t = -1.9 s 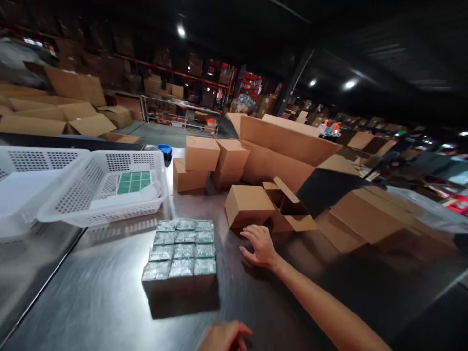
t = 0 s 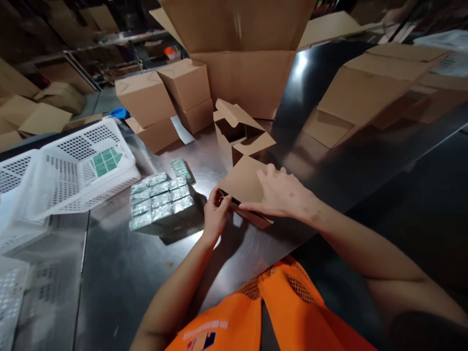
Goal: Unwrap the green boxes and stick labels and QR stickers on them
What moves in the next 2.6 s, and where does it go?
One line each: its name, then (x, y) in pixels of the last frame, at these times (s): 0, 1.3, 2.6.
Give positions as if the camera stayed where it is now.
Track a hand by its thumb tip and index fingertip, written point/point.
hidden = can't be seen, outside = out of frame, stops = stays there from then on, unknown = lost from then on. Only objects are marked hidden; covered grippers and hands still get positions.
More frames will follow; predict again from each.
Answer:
small cardboard box: (247, 190) (250, 191) (266, 195)
left hand: (230, 194)/(227, 184) (232, 200)/(224, 189) (251, 192)/(243, 179)
right hand: (239, 205)/(259, 180) (237, 202)/(256, 177) (293, 142)/(296, 144)

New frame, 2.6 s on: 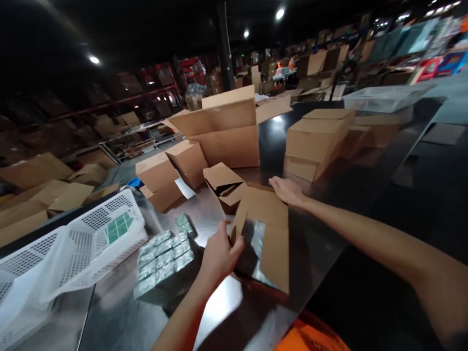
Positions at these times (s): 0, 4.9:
small cardboard box: (262, 239) (230, 215)
block of wrapped green boxes: (165, 265) (154, 270)
block of wrapped green boxes: (254, 249) (212, 221)
left hand: (238, 238)/(231, 227) (147, 298)/(145, 288)
right hand: (268, 187)/(272, 188) (188, 266)/(179, 255)

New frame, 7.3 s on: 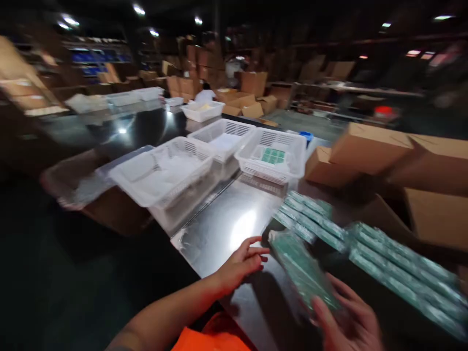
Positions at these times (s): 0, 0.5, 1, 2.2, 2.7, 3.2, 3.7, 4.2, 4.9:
green box: (303, 273) (261, 250) (251, 248) (244, 246) (236, 248) (229, 246) (216, 228) stops
green box: hidden hidden (299, 234) (251, 284) (255, 266) (247, 253) (230, 237) stops
green box: hidden (279, 224) (279, 224) (279, 224) (279, 224) (279, 224) (286, 245) (271, 286) (243, 245)
clear plastic wrappers: hidden (251, 276) (220, 268) (240, 303) (197, 239) (197, 239) (204, 252) (253, 307) (248, 315)
left hand: (262, 253)/(264, 240) (264, 281)/(257, 274) (236, 267)/(223, 282) (242, 289)/(241, 309) (233, 252)/(230, 232) (230, 271)/(234, 240) (235, 265)/(237, 260) (278, 280)/(273, 280) (247, 316)/(248, 333)
right hand: (316, 299)/(331, 297) (261, 292)/(257, 303) (297, 242)/(294, 236) (250, 325)/(254, 278) (251, 290)/(252, 264) (242, 272)/(248, 246) (291, 259)/(293, 243) (290, 328)/(286, 308) (281, 311)/(280, 278)

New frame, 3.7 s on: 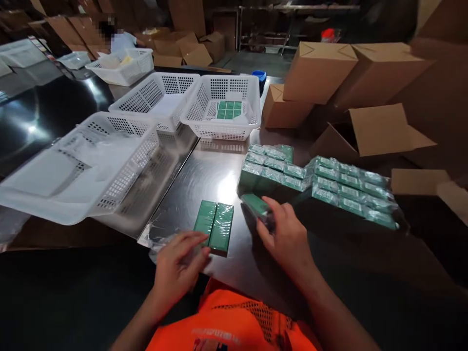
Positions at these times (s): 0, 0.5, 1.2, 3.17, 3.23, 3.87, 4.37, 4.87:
green box: (256, 206) (247, 252) (215, 221) stops
green box: hidden hidden hidden (238, 251) (242, 257) (238, 229) (233, 225) (234, 223)
clear plastic wrappers: (170, 250) (231, 284) (233, 283) (225, 276) (227, 279) (228, 286) (216, 301) (229, 297)
left hand: (207, 248)/(210, 240) (251, 247)/(249, 244) (232, 284)/(236, 298) (235, 232)/(236, 228) (242, 236)/(239, 233) (233, 282)/(229, 296) (221, 311)/(223, 305) (240, 254)/(241, 250)
right hand: (263, 217)/(262, 202) (269, 280)/(263, 267) (259, 270)/(256, 238) (249, 280)/(251, 247) (253, 287)/(249, 258) (244, 279)/(240, 257) (230, 266)/(227, 236) (264, 195)/(258, 197)

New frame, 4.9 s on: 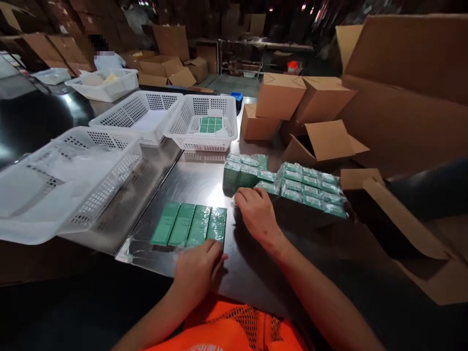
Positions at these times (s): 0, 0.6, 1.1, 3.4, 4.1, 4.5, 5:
green box: (165, 224) (165, 224) (165, 224) (165, 224) (135, 207) (149, 203) (149, 203)
green box: (182, 225) (182, 225) (182, 225) (182, 225) (149, 212) (160, 211) (160, 211)
green box: (199, 226) (199, 226) (199, 226) (199, 226) (164, 217) (172, 217) (172, 217)
green box: (216, 226) (218, 226) (218, 226) (218, 226) (179, 221) (184, 223) (184, 223)
green box: (247, 198) (238, 261) (235, 235) (233, 232) (195, 226) (197, 229) (197, 229)
green box: (268, 192) (268, 192) (268, 192) (251, 233) (211, 229) (222, 239) (222, 239)
clear plastic wrappers: (211, 295) (227, 285) (230, 303) (163, 262) (116, 245) hidden hidden
left hand: (223, 255)/(224, 251) (239, 238)/(238, 238) (244, 265)/(245, 290) (168, 251)/(162, 241) (133, 224)/(129, 210) unknown
right hand: (241, 196)/(237, 198) (252, 288)/(253, 257) (254, 264)/(249, 271) (243, 257)/(243, 228) (191, 257)/(199, 226) (225, 205)/(235, 177) (270, 221)/(271, 203)

